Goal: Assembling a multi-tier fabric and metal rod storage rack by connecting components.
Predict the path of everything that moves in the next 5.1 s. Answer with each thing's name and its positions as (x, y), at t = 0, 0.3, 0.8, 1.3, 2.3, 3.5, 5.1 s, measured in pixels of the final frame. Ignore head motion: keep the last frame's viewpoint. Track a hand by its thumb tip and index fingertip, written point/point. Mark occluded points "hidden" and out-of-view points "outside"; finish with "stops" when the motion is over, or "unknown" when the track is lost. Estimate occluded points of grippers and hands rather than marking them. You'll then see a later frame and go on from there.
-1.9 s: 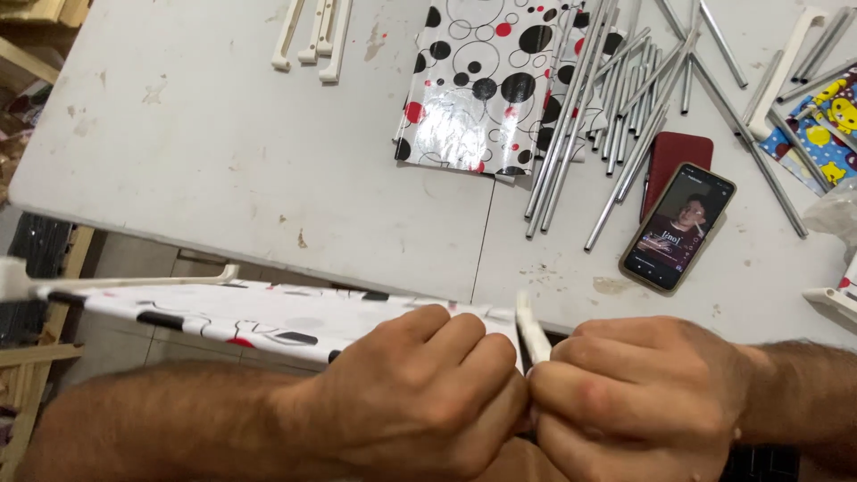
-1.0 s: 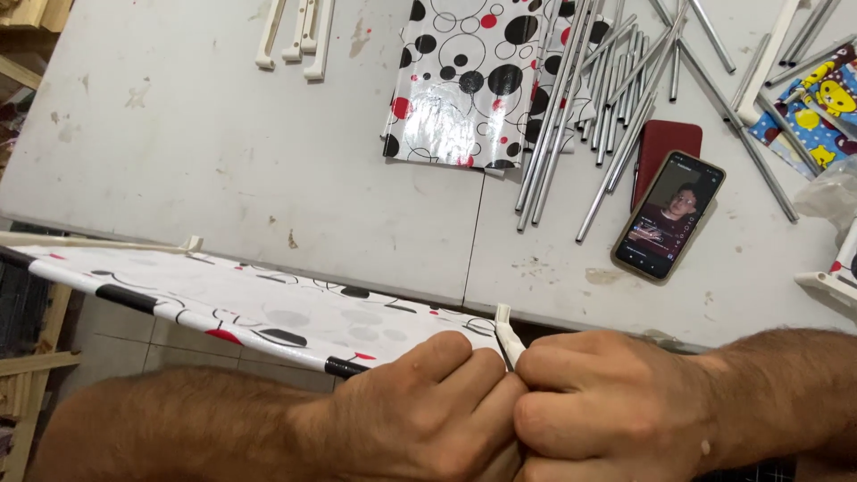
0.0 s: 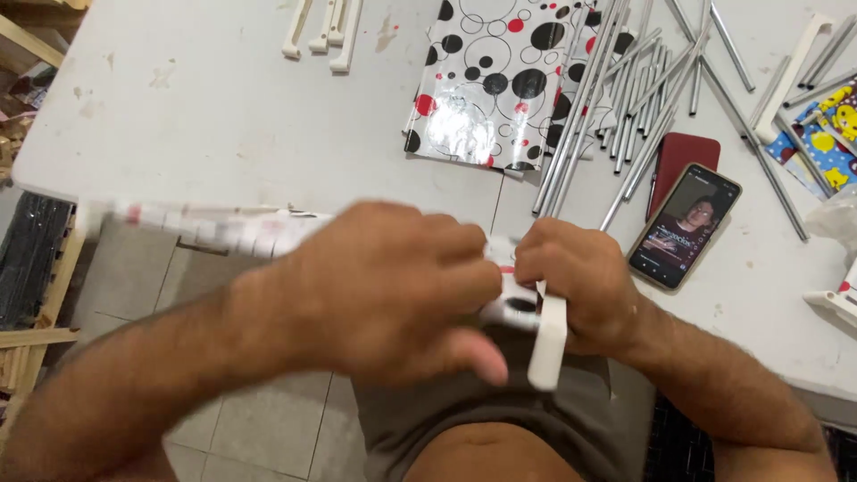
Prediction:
dotted fabric shelf panel: (261, 234) (251, 191) (307, 264) (298, 270) (375, 286) (198, 215) (365, 227)
white plastic side bracket: (549, 335) (533, 305) hidden hidden (509, 273) (713, 318) (360, 39)
white plastic side bracket: (96, 214) (122, 113) (156, 176) (187, 232) (230, 333) (43, 156) (248, 169)
left hand: (506, 337)/(471, 287) (499, 283)/(462, 293) (473, 343)/(446, 377) (477, 337)/(456, 373) (478, 170)/(466, 111) (442, 271)/(388, 278) (428, 429)/(434, 411)
right hand: (506, 299)/(523, 284) (512, 318)/(519, 288) (501, 375)/(533, 398) (518, 380)/(553, 398) (475, 353)/(481, 338) (706, 327)/(778, 313) (542, 315)/(542, 300)

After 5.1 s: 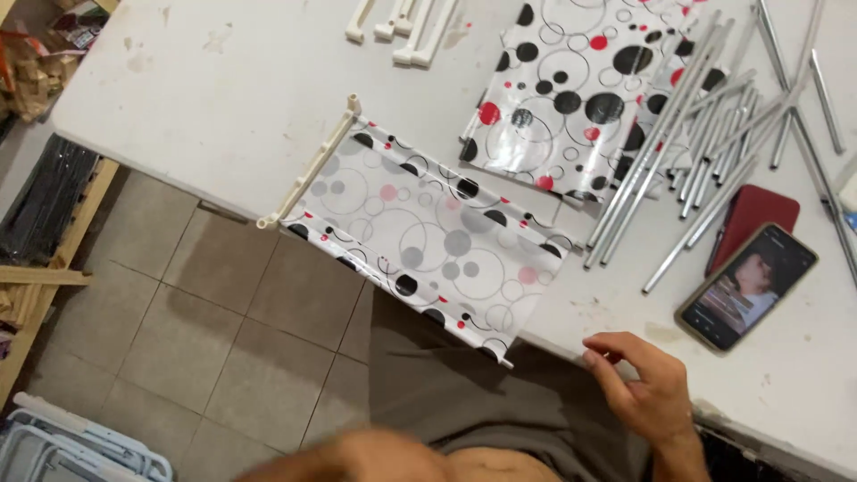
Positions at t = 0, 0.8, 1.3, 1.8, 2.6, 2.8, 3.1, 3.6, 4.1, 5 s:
dotted fabric shelf panel: (422, 241) (418, 238) (517, 156) (551, 95) stops
white plastic side bracket: (312, 163) (259, 166) (110, 281) (157, 374) (452, 220) (459, 235) (484, 248) (494, 211) (517, 192) (464, 213)
long metal rod: hidden hidden (284, 306) (388, 283) (700, 215) (747, 251) (815, 312) (855, 265) (848, 262) (828, 207)
long metal rod: hidden hidden (172, 188) (259, 157) (457, 89) (463, 102) (475, 110) (459, 87) (454, 82) (444, 73)
left hand: (465, 470)/(473, 452) (250, 196)/(247, 179) (117, 293)/(122, 283) (168, 398)/(181, 377) (431, 228)/(431, 212) (422, 245)/(428, 228) (442, 259)/(450, 242) (516, 243)/(526, 260) (532, 234)/(543, 260) (508, 230)/(521, 253)
right hand: (582, 353)/(584, 338) (544, 328)/(578, 284) (699, 140)/(704, 122) (591, 37)/(608, 2) (685, 308)/(741, 284) (712, 302)/(748, 276) (709, 367)/(660, 287) (729, 286)/(649, 296) (757, 290)/(670, 311) (690, 249)/(611, 250)

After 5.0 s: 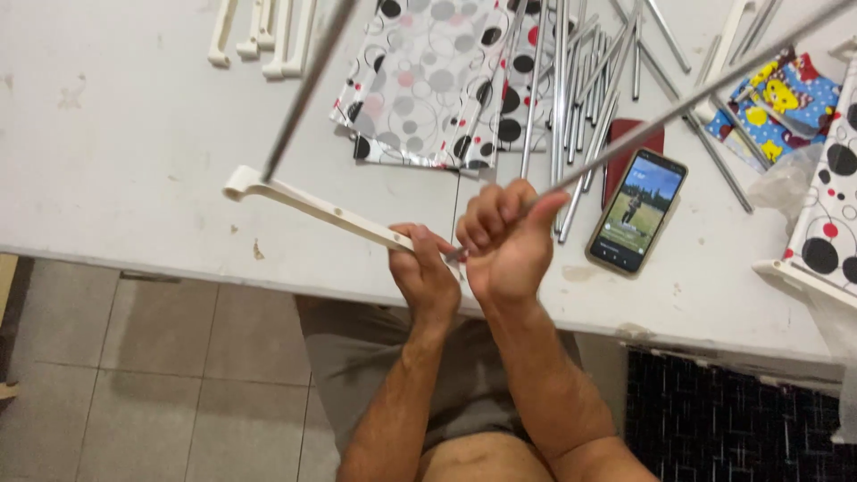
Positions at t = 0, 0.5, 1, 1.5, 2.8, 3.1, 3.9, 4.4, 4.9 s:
white plastic side bracket: (340, 217) (369, 189) (388, 181) (348, 205) (446, 267) (462, 301) (471, 337) (470, 361) (448, 358)
long metal rod: (643, 131) (654, 164) (623, 171) (591, 126) (567, 102) stops
long metal rod: (308, 87) (340, 63) (370, 64) (324, 79) (613, 210) (656, 271) (668, 399) (677, 405) (664, 316)
left hand: (416, 223)/(436, 241) (437, 216)/(458, 246) (441, 212)/(461, 238) (427, 220)/(440, 232) (466, 323)/(461, 334) (463, 298)/(439, 233) (441, 260)/(456, 261) (453, 274)/(463, 275) (456, 257)/(455, 266)
right hand: (570, 198)/(509, 217) (598, 208)/(538, 245) (587, 202)/(537, 233) (571, 170)/(514, 184) (633, 188)/(578, 159) (634, 244)/(582, 265) (672, 375)/(586, 360) (690, 390)/(605, 374) (664, 282)/(599, 310)

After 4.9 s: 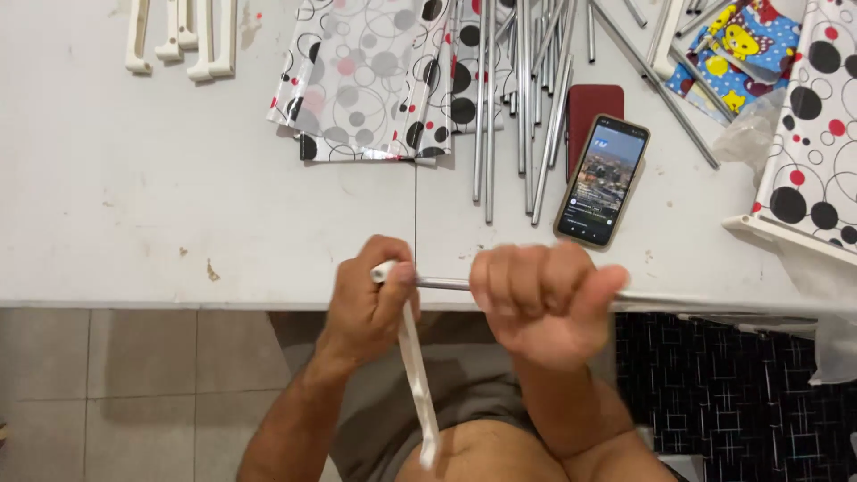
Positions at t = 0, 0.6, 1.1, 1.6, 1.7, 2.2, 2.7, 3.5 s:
white plastic side bracket: (414, 368) (299, 311) (393, 370) (381, 378) (368, 335) (429, 413) (312, 312) outside
long metal rod: (629, 295) (484, 365) (539, 315) (546, 339) (544, 309) (612, 128) (515, 120) (515, 120)
left hand: (409, 262)/(413, 269) (351, 396)/(329, 399) (431, 356)/(419, 310) (414, 375)/(383, 344) (412, 324)/(393, 302) (406, 315)/(422, 290) (328, 320)/(318, 277) (197, 63)/(178, 18)
right hand: (616, 276)/(555, 309) (490, 360)/(474, 350) (542, 333)/(562, 324) (563, 351)/(594, 363) (567, 326)/(580, 319) (591, 134)/(597, 83) (506, 104)/(520, 45) (645, 258)/(656, 244)

